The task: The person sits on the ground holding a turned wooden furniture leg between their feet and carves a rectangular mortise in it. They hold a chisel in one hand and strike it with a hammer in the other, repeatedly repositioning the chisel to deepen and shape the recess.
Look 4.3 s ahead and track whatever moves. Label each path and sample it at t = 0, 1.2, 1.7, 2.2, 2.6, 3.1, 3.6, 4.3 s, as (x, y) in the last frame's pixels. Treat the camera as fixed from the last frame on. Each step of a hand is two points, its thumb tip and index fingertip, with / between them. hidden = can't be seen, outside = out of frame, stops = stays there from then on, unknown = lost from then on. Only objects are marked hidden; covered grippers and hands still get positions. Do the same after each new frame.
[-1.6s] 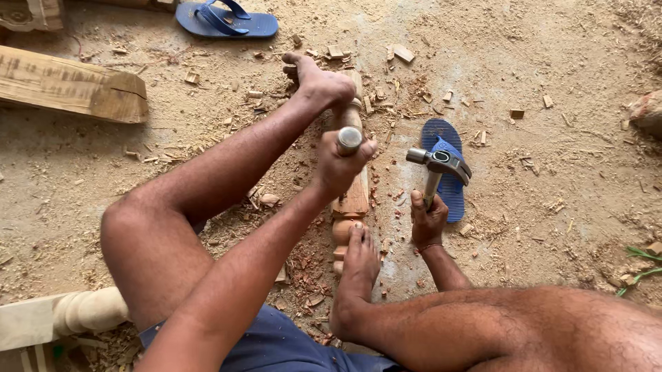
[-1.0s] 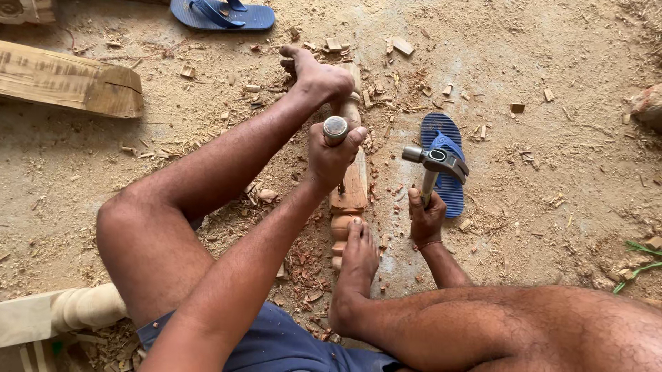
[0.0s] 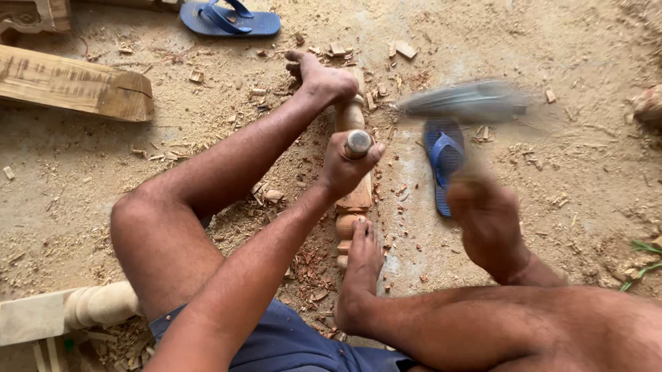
wood-handled chisel with metal cap: (355, 154) (348, 145) (342, 134) (343, 136) (335, 131) (380, 139) (366, 126) (358, 125)
claw hammer: (468, 139) (440, 186) (444, 183) (443, 184) (444, 182) (447, 184) (464, 150) (521, 40)
left hand: (382, 144)/(371, 156) (376, 131)/(370, 145) (364, 114)/(361, 127) (365, 118)/(364, 128) (352, 107)/(356, 114) (409, 131)/(396, 140) (394, 106)/(382, 120) (388, 104)/(375, 117)
right hand: (451, 189)/(444, 198) (422, 203)/(422, 215) (426, 200)/(424, 210) (425, 201)/(422, 209) (426, 201)/(423, 209) (430, 200)/(425, 205) (461, 177)/(446, 182) (519, 28)/(481, 69)

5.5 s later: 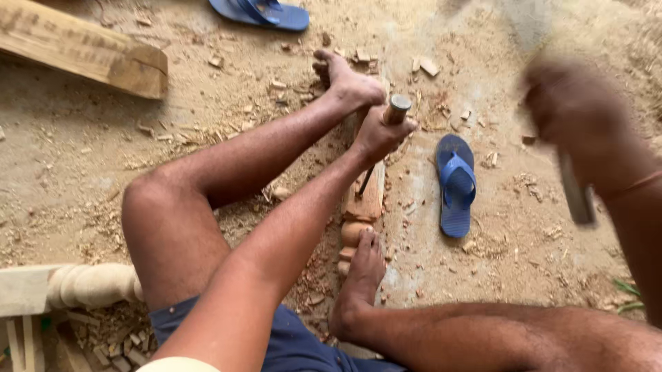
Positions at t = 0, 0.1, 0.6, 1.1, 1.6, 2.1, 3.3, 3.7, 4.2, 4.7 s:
wood-handled chisel with metal cap: (385, 134) (385, 134) (384, 135) (386, 134) (389, 140) (347, 131) (372, 154) (375, 159) (368, 155) (369, 172)
claw hammer: (543, 67) (604, 45) (573, 58) (452, 104) (460, 90) (444, 188) (468, 195) (478, 196) (470, 195) (441, 185)
left hand: (415, 121)/(403, 131) (412, 122)/(402, 130) (412, 124)/(401, 133) (410, 126)/(402, 133) (413, 128)/(403, 141) (368, 112)/(369, 119) (400, 148)/(393, 158) (403, 154)/(393, 165) (396, 151)/(386, 161) (400, 170)/(395, 173)
right hand: (517, 102)/(508, 124) (517, 95)/(506, 119) (567, 61)/(530, 91) (465, 128)/(463, 148) (461, 125)/(466, 148) (428, 194)/(430, 212) (442, 201)/(440, 209) (450, 201)/(449, 211) (449, 201)/(442, 209) (460, 215)/(466, 225)

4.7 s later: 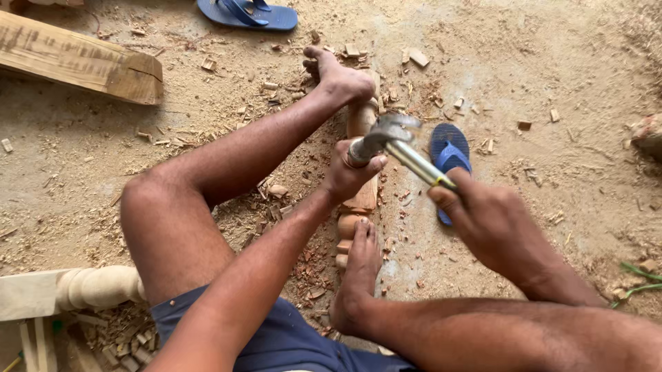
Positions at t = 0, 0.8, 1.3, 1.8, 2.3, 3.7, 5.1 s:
wood-handled chisel with metal cap: (355, 161) (376, 245) (356, 132) (365, 132) (356, 129) (365, 127) (370, 128)
claw hammer: (422, 168) (428, 183) (458, 187) (457, 187) (453, 187) (456, 190) (494, 96)
left hand: (384, 157)/(380, 160) (396, 255)/(389, 248) (381, 114)/(375, 124) (389, 117)/(382, 128) (381, 115)/(379, 124) (394, 108)/(388, 112) (400, 108)/(386, 122)
right hand: (442, 196)/(450, 206) (414, 200)/(408, 209) (437, 197)/(432, 203) (437, 197)/(434, 204) (433, 198)/(431, 204) (434, 201)/(430, 208) (475, 100)/(475, 99)

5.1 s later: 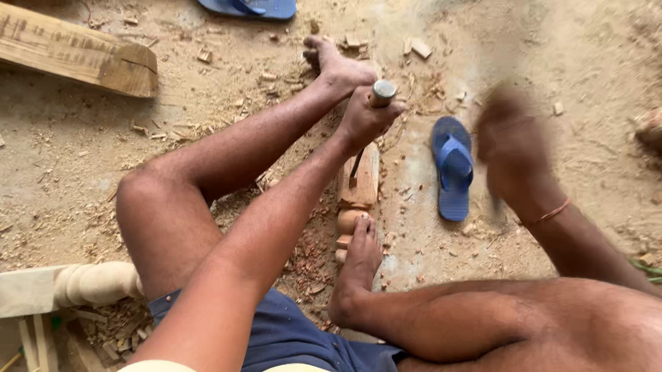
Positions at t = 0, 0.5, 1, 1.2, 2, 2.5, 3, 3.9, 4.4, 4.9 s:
wood-handled chisel with metal cap: (372, 123) (370, 120) (371, 116) (371, 118) (374, 120) (369, 120) (369, 126) (359, 102) (372, 136) (357, 123)
claw hammer: (504, 93) (441, 103) (541, 47) (451, 58) (540, 36) (573, 99) (552, 43) (484, 177) (467, 179) (455, 177)
left hand: (403, 103)/(389, 117) (402, 109)/(389, 116) (404, 102)/(388, 110) (403, 104)/(387, 112) (401, 108)/(387, 122) (396, 100)/(384, 113) (397, 109)/(383, 124) (384, 73)/(383, 72) (396, 113)/(391, 121) (376, 99)/(380, 103)
right hand: (484, 97)/(483, 96) (450, 129)/(460, 148) (541, 36)/(510, 84) (468, 92)/(469, 119) (533, 63)/(506, 92) (580, 101)/(542, 124) (532, 68)/(499, 101) (456, 181)/(452, 193) (441, 186)/(441, 194) (433, 187)/(430, 193)

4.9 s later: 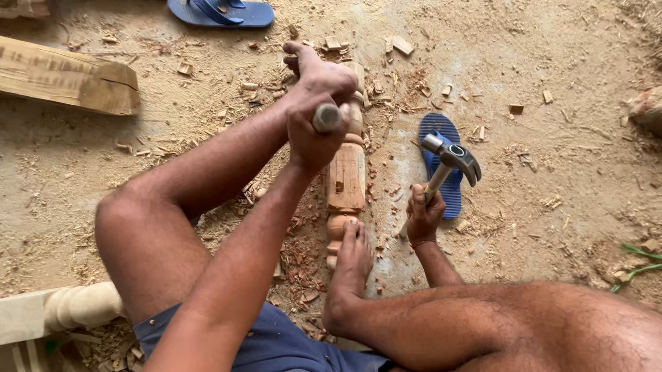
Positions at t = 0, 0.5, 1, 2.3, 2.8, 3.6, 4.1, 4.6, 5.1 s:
wood-handled chisel with metal cap: (328, 129) (327, 119) (330, 127) (337, 121) (353, 118) (346, 118) stops
claw hammer: (440, 176) (450, 177) (454, 178) (452, 177) (560, 104) (474, 45) (417, 73) (412, 85) (413, 87)
left hand: (345, 103)/(349, 107) (347, 98)/(350, 102) (349, 103)/(347, 116) (360, 97)/(358, 104) (381, 97)/(371, 111) (373, 96)/(363, 110) (377, 105)/(363, 113) stops
right hand: (417, 187)/(415, 193) (423, 186)/(422, 195) (428, 187)/(427, 197) (433, 188)/(426, 197) (556, 107)/(520, 124) (476, 62)/(464, 97) (437, 96)/(437, 127) (433, 114)/(444, 140) (430, 117)/(440, 143)

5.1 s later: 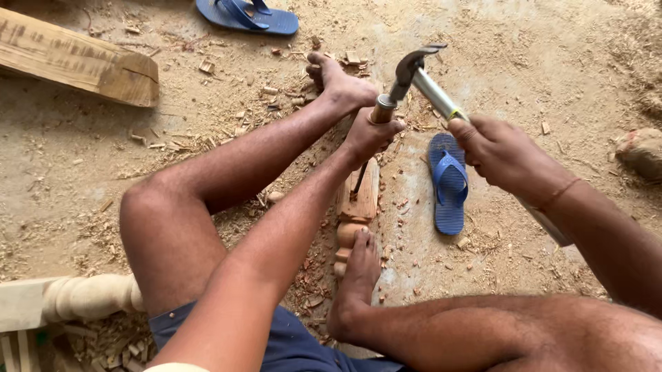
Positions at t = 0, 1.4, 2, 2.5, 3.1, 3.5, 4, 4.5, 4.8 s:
wood-handled chisel with metal cap: (374, 131) (376, 132) (375, 130) (378, 130) (389, 217) (344, 134) (353, 132) (366, 137) (366, 146)
claw hammer: (448, 111) (560, 50) (443, 99) (442, 93) (467, 112) (454, 190) (459, 194) stops
left hand: (404, 125)/(392, 130) (402, 123)/(392, 126) (398, 123)/(392, 125) (402, 124)/(395, 126) (411, 192)/(404, 197) (355, 98)/(354, 100) (375, 119)/(373, 124) (385, 124)/(385, 129) (391, 126)/(387, 134)
right hand: (462, 140)/(468, 165) (503, 69)/(490, 87) (456, 121)/(459, 143) (455, 111)/(458, 138) (447, 138)/(446, 150) (433, 187)/(429, 199) (435, 191)/(431, 207) stops

